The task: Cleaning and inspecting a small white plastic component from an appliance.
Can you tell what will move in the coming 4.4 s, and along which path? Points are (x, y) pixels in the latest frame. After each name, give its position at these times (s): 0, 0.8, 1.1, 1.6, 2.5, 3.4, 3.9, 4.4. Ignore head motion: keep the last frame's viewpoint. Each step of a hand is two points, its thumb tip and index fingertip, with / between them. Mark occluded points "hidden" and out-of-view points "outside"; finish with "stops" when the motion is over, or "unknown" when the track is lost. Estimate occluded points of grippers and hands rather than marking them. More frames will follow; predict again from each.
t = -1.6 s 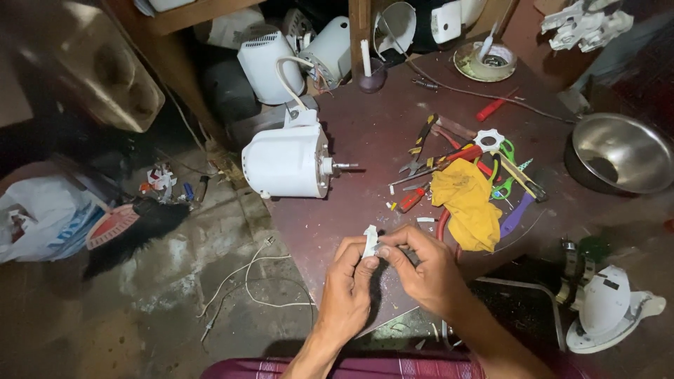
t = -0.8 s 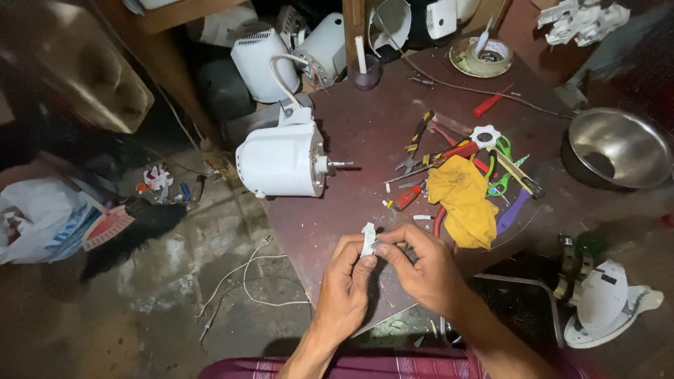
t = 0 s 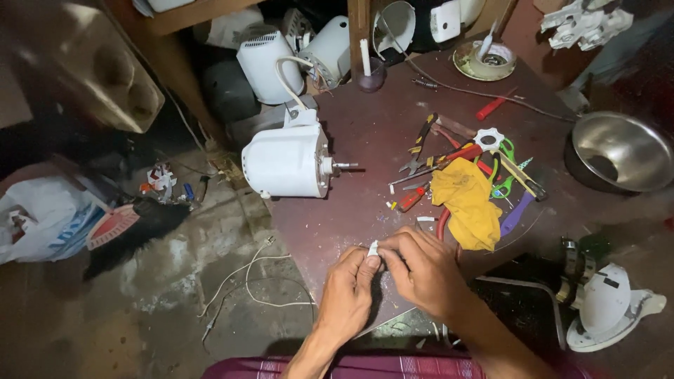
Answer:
thin metal blade: hidden (389, 243) (393, 235) (397, 233) (404, 229) (401, 230) (394, 236) (400, 233)
left hand: (373, 256)/(380, 269) (375, 256)/(386, 270) (377, 259)/(390, 262) (380, 265)/(395, 255) (347, 241)/(367, 262) (346, 246)/(357, 268) (349, 247)/(360, 252) (350, 243)/(372, 242)
right hand: (384, 248)/(386, 250) (390, 247)/(393, 245) (402, 238)/(402, 232) (404, 241)/(401, 234) (412, 234)/(406, 224) (410, 236)/(406, 227) (399, 249)/(396, 230) (405, 241)/(401, 224)

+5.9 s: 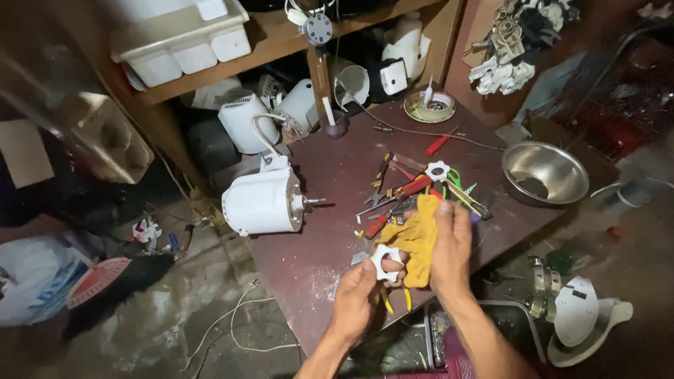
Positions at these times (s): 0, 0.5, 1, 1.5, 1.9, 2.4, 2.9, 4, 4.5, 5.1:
white star-shaped plastic ring nut: (388, 262) (384, 271) (378, 268) (372, 265) (377, 276) (373, 268) (374, 286) (307, 265) (310, 278) (357, 292)
thin metal blade: (361, 257) (361, 257) (361, 257) (361, 257) (361, 257) (361, 257) (361, 257) (361, 257) (363, 251) (391, 318)
yellow cloth: (417, 240) (390, 268) (374, 273) (410, 260) (393, 268) (408, 261) (388, 262) (445, 227) stops
left hand: (370, 262)/(398, 269) (377, 273)/(399, 280) (353, 267)/(375, 259) (381, 273)/(374, 277) (390, 285)/(383, 283) (383, 272)/(383, 258) (393, 296)/(378, 296) (308, 266)/(311, 255) (317, 273)/(318, 259) (375, 295)/(367, 271)
right hand: (446, 206)/(436, 206) (396, 231)/(375, 233) (362, 279)/(361, 237) (430, 232)/(394, 216) (388, 246)/(374, 241) (427, 225)/(398, 235) (385, 252)/(374, 245) (396, 251)/(388, 240) (376, 251)/(375, 246) (397, 308)/(397, 299)

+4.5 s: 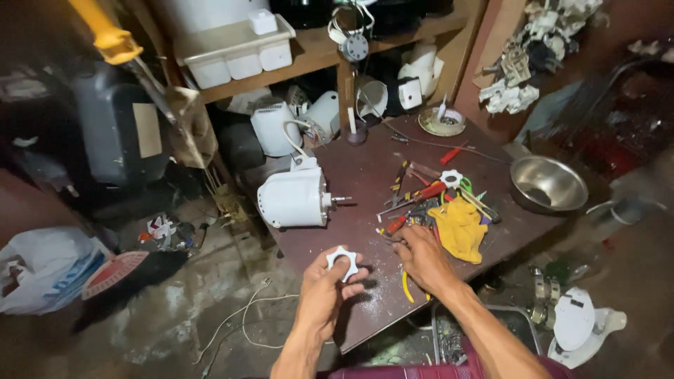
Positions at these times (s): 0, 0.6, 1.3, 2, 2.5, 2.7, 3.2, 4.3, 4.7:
white star-shaped plastic ring nut: (341, 264) (386, 275) (368, 288) (376, 285) (372, 281) (366, 285) (355, 291) (367, 288) (365, 289)
thin metal blade: (392, 239) (435, 280) (397, 256) (413, 258) (415, 249) (409, 249) (390, 260) (391, 262) (385, 261)
left hand: (349, 259)/(347, 248) (404, 277)/(394, 258) (393, 294)/(377, 272) (402, 292)/(386, 270) (394, 284)/(386, 271) (386, 283)/(380, 276) (378, 294)/(366, 277) (385, 287)/(379, 282) (380, 288)/(375, 287)
right hand: (396, 246)/(395, 241) (425, 288)/(424, 281) (394, 284)/(396, 280) (408, 281)/(406, 278) (400, 278)/(403, 280) (395, 280)/(396, 281) (384, 286)/(386, 290) (390, 285)/(390, 277) (385, 284)/(387, 279)

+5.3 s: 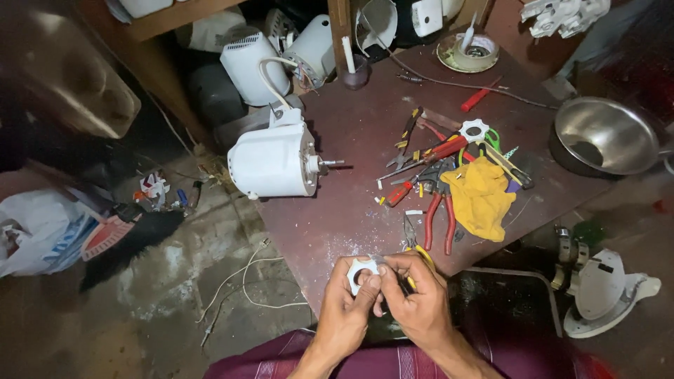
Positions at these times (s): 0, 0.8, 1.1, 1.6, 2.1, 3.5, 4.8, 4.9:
white star-shaped plastic ring nut: (362, 276) (362, 274) (357, 270) (356, 274) (353, 270) (349, 272) stops
left hand: (378, 276)/(373, 267) (378, 275)/(372, 268) (375, 271)/(369, 263) (374, 272)/(367, 267) (375, 269)/(364, 263) (368, 268)/(356, 272) (370, 269)/(366, 272) (369, 271)/(367, 271)
right hand: (385, 270)/(388, 263) (384, 267)/(384, 260) (386, 270)/(386, 265) (384, 273)/(382, 270) (381, 273)/(381, 271) (372, 273)/(377, 278) (375, 274)/(383, 283) (374, 275)/(381, 284)

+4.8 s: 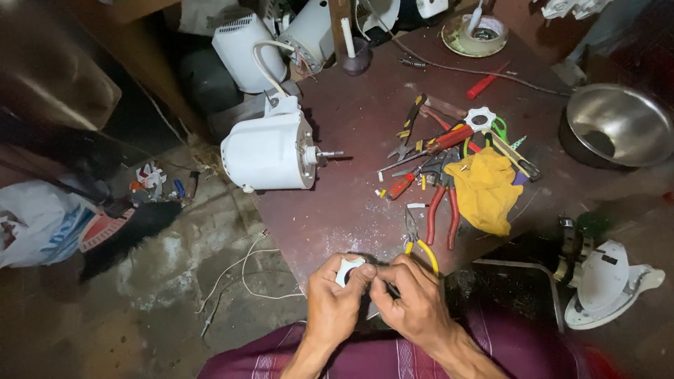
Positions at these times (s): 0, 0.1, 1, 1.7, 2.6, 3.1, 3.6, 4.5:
white star-shaped plastic ring nut: (350, 271) (349, 271) (350, 273) (348, 271) (349, 271) (348, 270) (351, 270) (363, 261)
left hand: (371, 265)/(367, 267) (370, 266)/(368, 266) (376, 270)/(374, 269) (375, 271)/(371, 261) (377, 272)/(369, 263) (373, 270)/(368, 260) (372, 270)/(368, 257) (368, 267)/(368, 239)
right hand: (376, 271)/(384, 280) (375, 271)/(383, 281) (379, 275)/(380, 274) (376, 272)/(376, 272) (380, 276)/(382, 272) (379, 275)/(380, 270) (379, 272)/(381, 271) (389, 267)/(389, 264)

